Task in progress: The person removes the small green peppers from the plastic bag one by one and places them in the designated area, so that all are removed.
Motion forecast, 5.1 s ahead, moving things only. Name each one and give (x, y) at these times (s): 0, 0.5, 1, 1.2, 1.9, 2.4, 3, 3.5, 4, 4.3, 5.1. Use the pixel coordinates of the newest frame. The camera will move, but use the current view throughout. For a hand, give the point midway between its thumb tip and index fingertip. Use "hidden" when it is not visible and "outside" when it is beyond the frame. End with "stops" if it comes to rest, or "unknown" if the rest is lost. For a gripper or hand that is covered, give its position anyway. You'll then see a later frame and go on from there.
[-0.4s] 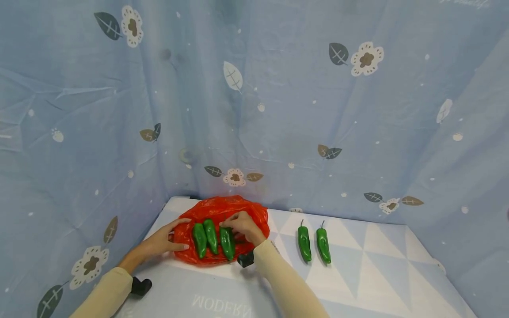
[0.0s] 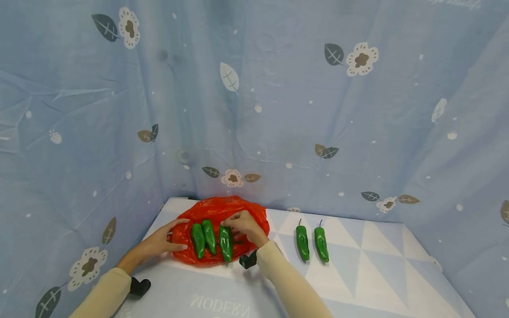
small green pepper: (226, 244) (229, 246) (232, 246) (235, 247) (244, 246) (254, 247) (270, 246) (284, 247) (300, 249) (310, 248) (333, 247)
right hand: (220, 226) (222, 228) (224, 226) (228, 225) (237, 224) (248, 223) (264, 223) (278, 225) (294, 226) (306, 225) (330, 227)

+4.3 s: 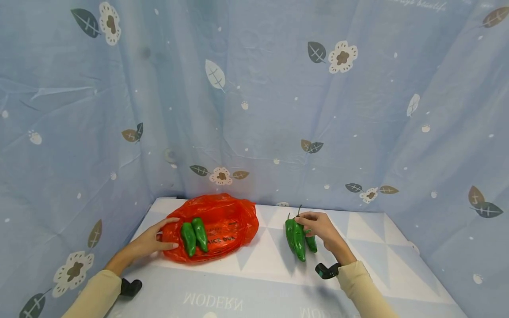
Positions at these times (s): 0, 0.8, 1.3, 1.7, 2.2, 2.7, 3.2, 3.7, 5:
small green pepper: (299, 240) (320, 238) (327, 240) stops
right hand: (295, 218) (317, 219) (324, 222) (325, 222) (324, 223) (325, 223) (328, 221) (320, 213) (268, 218)

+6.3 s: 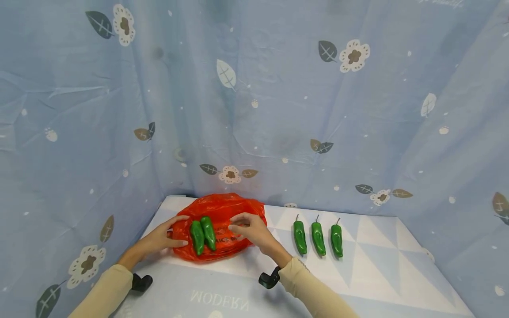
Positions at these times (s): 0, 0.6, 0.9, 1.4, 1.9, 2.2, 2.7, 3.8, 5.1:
plump green pepper: (208, 232) (208, 232) (208, 232) (209, 234) (208, 234) (210, 235) (212, 241) (221, 241) (240, 233)
right hand: (227, 226) (210, 228) (208, 228) (206, 226) (203, 220) (204, 223) (202, 227) (213, 224) (232, 216)

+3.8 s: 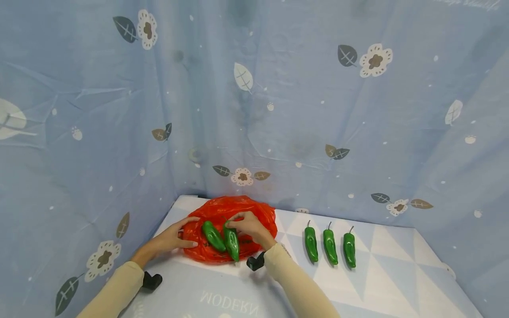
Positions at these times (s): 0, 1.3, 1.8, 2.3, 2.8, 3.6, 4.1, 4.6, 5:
plump green pepper: (231, 243) (251, 236) (257, 236) (269, 237) (281, 239) (305, 245) (320, 247) (335, 250) (349, 253)
right hand: (224, 225) (243, 219) (250, 217) (262, 218) (274, 219) (299, 225) (316, 225) (332, 229) (344, 232)

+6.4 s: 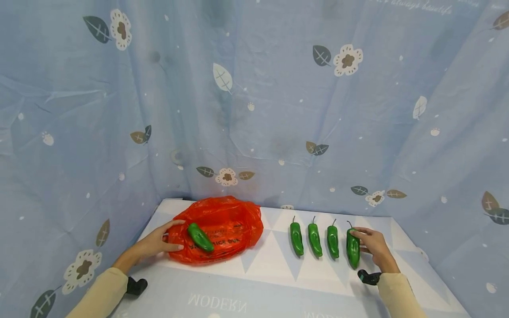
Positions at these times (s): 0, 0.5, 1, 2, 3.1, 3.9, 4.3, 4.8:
right hand: (353, 231) (351, 230) (350, 231) (359, 224) (313, 211) (271, 210) (252, 214) (232, 220)

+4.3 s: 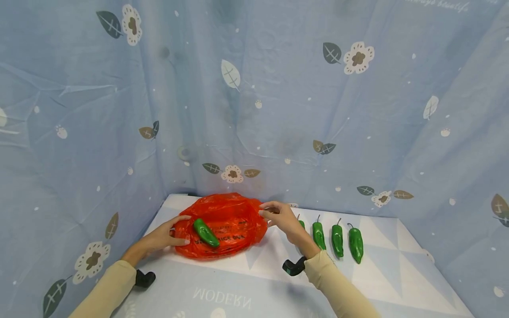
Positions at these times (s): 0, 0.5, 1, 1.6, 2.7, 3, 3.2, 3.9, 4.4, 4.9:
short green pepper: (205, 232) (205, 232) (205, 232) (205, 232) (197, 238) (198, 243) (200, 245) (208, 246) (215, 238) (220, 235)
right hand: (258, 211) (238, 217) (221, 221) (204, 227) (195, 230) (193, 233) (193, 234) (199, 232) (209, 221) (213, 217)

